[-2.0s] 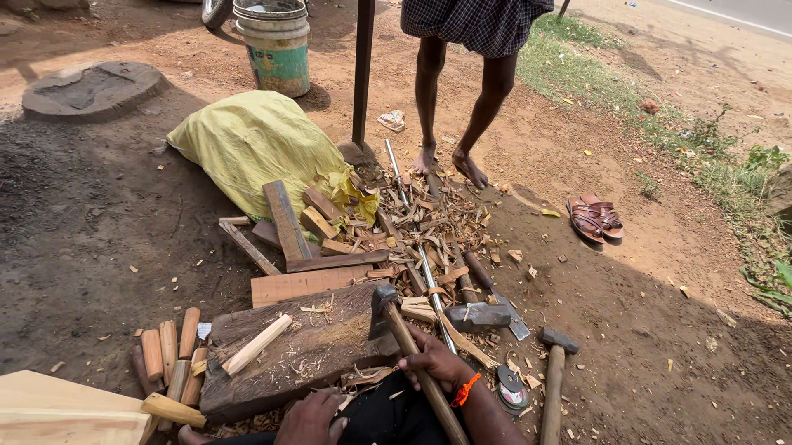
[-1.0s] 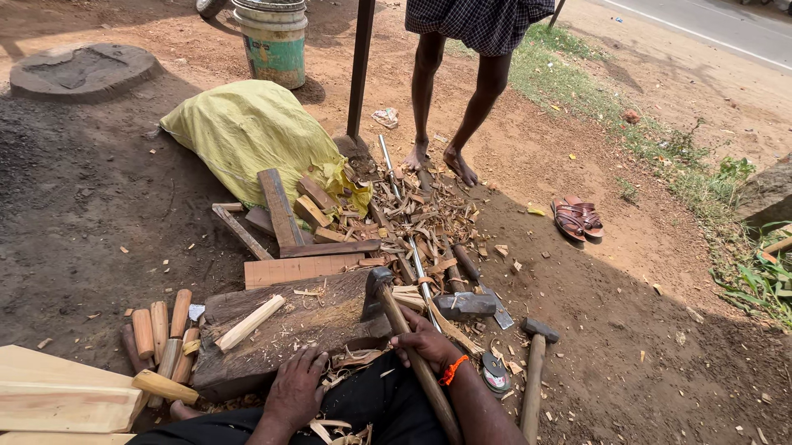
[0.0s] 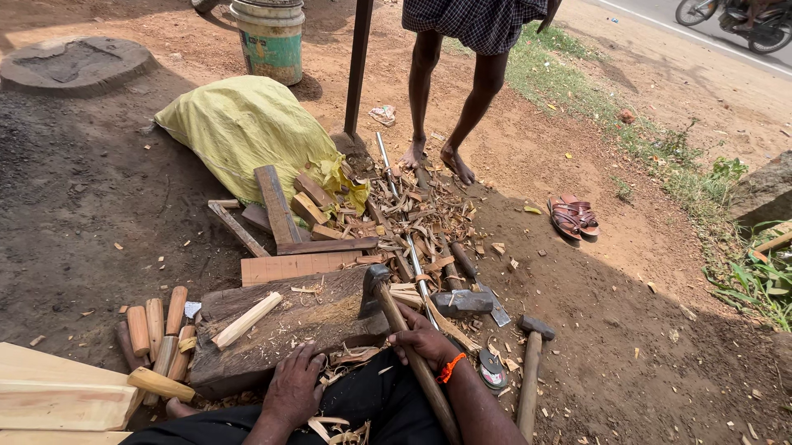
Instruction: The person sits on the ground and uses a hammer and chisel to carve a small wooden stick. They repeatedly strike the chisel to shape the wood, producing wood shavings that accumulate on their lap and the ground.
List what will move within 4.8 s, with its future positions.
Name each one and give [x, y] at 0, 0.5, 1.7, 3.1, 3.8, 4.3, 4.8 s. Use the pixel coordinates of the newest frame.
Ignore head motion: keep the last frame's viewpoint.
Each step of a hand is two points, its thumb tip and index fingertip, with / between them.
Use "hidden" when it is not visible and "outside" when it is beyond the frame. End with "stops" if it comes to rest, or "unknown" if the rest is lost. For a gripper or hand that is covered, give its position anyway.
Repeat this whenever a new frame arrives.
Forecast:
short pale faceted wooden stick: [247, 320] [247, 320] [247, 320] [247, 320] [256, 325] [263, 328] [265, 331]
left hand: [320, 388]/[321, 356] [322, 388]/[322, 356] [324, 385]/[323, 353] [271, 357]/[247, 330] [249, 355]/[236, 328] [255, 351]/[240, 332] [264, 355]/[244, 342]

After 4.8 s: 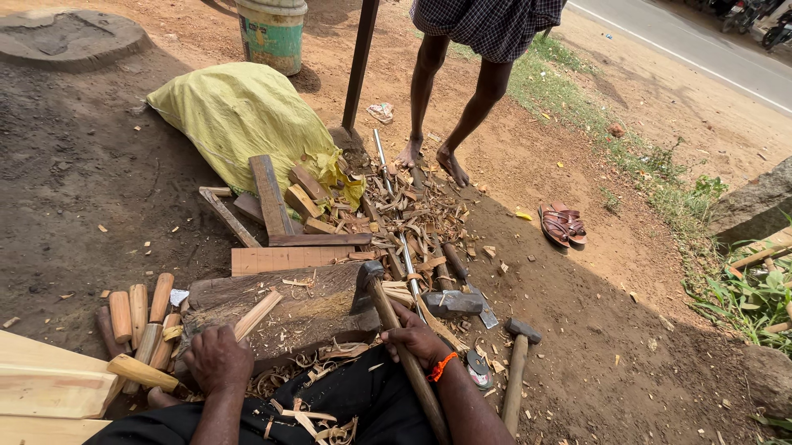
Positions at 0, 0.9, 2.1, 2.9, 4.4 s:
adze with dark steel head and wooden handle: [394, 328] [359, 340] [309, 329] [295, 328] [295, 325]
short pale faceted wooden stick: [249, 323] [235, 290] [254, 324] [250, 324] [249, 329]
left hand: [246, 347]/[226, 332] [233, 295]/[245, 279] [250, 295]/[256, 304] stops
right hand: [383, 339]/[381, 299] [354, 359]/[343, 317] [313, 354]/[291, 297] [300, 349]/[274, 300] [301, 348]/[276, 298]

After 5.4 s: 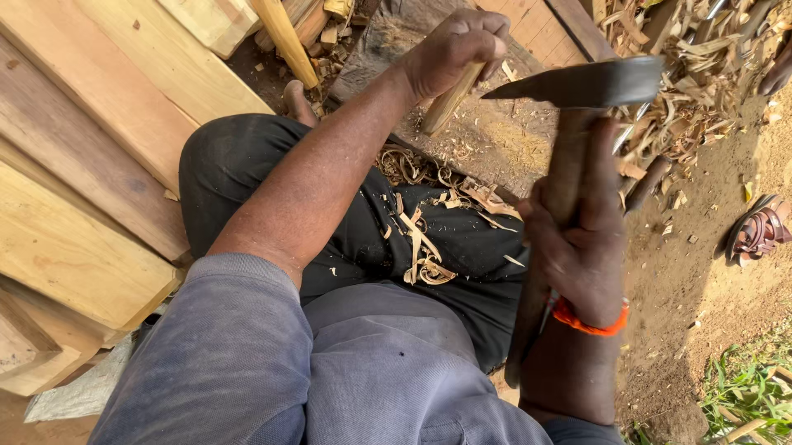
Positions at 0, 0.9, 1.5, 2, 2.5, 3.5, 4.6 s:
adze with dark steel head and wooden handle: [563, 192] [495, 197] [500, 200] [540, 195] [528, 188] [502, 202] [488, 181]
short pale faceted wooden stick: [457, 89] [452, 91] [455, 76] stops
left hand: [502, 52]/[485, 65] [501, 32]/[481, 46] outside/[478, 46] [497, 25]/[482, 39] [497, 16]/[478, 42] outside/[478, 26] [505, 20]/[483, 44]
right hand: [528, 216]/[601, 136] [473, 207]/[509, 130] [478, 213]/[516, 147] [508, 219]/[576, 138] [501, 217]/[562, 138] [479, 222]/[519, 161] [476, 206]/[503, 129]

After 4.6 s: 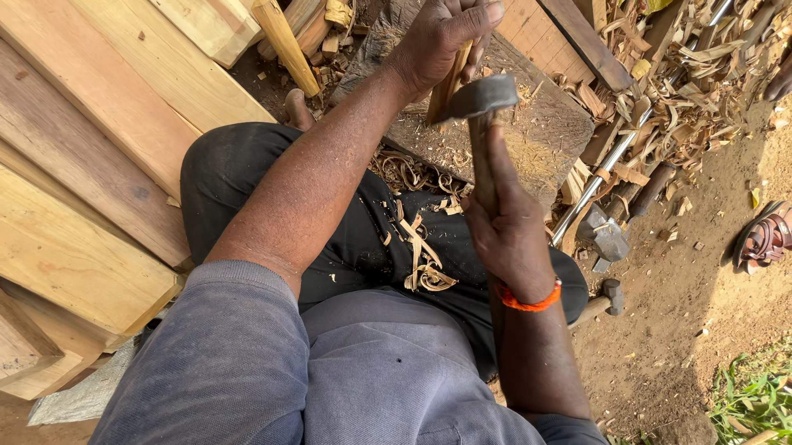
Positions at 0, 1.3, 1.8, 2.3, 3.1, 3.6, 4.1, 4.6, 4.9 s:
adze with dark steel head and wooden handle: [486, 179] [569, 190] [524, 184] [565, 197] [514, 177] [526, 206] [536, 203] [539, 190] [561, 187]
short pale faceted wooden stick: [452, 74] [447, 85] [445, 86] [445, 92] [438, 72] [449, 73] [495, 32] [518, 9] [515, 55]
left hand: [501, 21]/[480, 45] [500, 14]/[480, 52] [501, 15]/[474, 53] [492, 21]/[475, 56] [487, 4]/[475, 40] outside/[471, 34] outside [508, 25]/[519, 23] [516, 90]/[517, 56]
right hand: [475, 204]/[501, 128] [532, 219]/[617, 139] [500, 210]/[552, 142] [528, 220]/[608, 138] [491, 210]/[538, 136] [505, 223]/[551, 160] [513, 216]/[560, 162] [510, 204]/[563, 152] [528, 202]/[594, 146]

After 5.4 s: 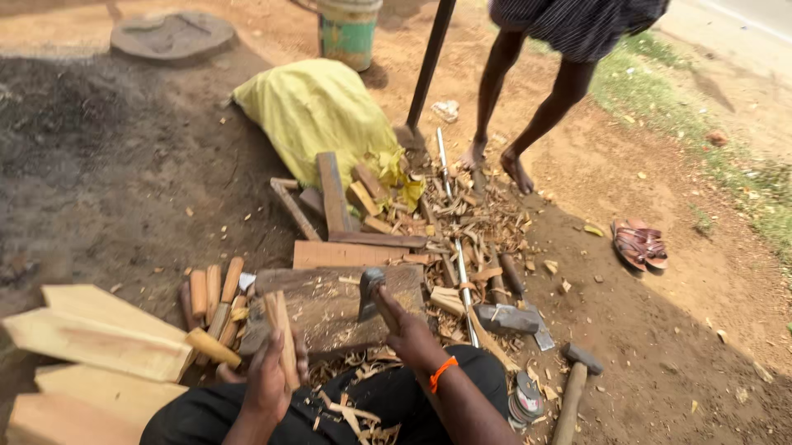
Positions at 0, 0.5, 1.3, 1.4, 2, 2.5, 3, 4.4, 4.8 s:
adze with dark steel head and wooden handle: [394, 321] [397, 321] [384, 344] [380, 352] [372, 360] [398, 365] [400, 343] [383, 335] [374, 343]
short pale faceted wooden stick: [282, 340] [322, 376] [324, 384] [325, 370] [269, 337] [330, 334] [327, 342] stops
left hand: [273, 335]/[294, 339] [323, 371]/[331, 369] [322, 376]/[337, 365] [325, 361]/[340, 349] [272, 344]/[278, 327] [304, 306]/[342, 305] [319, 311]/[332, 320] [329, 309]/[332, 315] [328, 308]/[333, 313]
right hand: [386, 344]/[382, 291] [389, 342]/[385, 287] [379, 365]/[371, 312] [377, 376]/[369, 320] [381, 381]/[354, 331] [406, 391]/[387, 339] [400, 372]/[393, 309] [379, 365]/[377, 295] [372, 369]/[360, 308]

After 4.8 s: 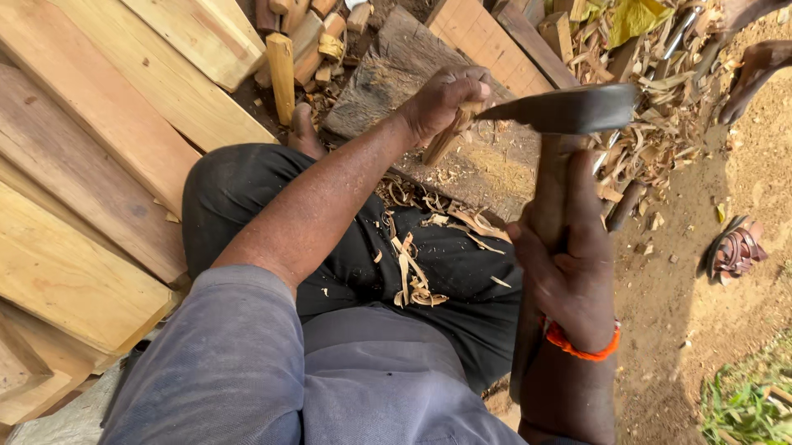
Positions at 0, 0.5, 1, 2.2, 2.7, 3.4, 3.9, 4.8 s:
adze with dark steel head and wooden handle: [548, 213] [579, 224] [563, 223] [591, 242] [588, 240] [492, 218] [512, 216] [512, 229]
short pale faceted wooden stick: [448, 132] [454, 129] [461, 130] [454, 135] [451, 130] [451, 135] [451, 136] [466, 121]
left hand: [487, 93]/[481, 102] [493, 95]/[484, 107] [505, 99]/[489, 103] [497, 93]/[479, 109] [495, 86]/[483, 98] [498, 87]/[477, 98] [495, 91]/[473, 97] [495, 82]/[489, 80]
right hand: [512, 231]/[576, 160] [528, 244]/[621, 176] [526, 250]/[602, 186] [546, 258]/[656, 193] [542, 255]/[650, 195] [473, 233]/[513, 158] [487, 236]/[530, 159] [493, 243]/[535, 189]

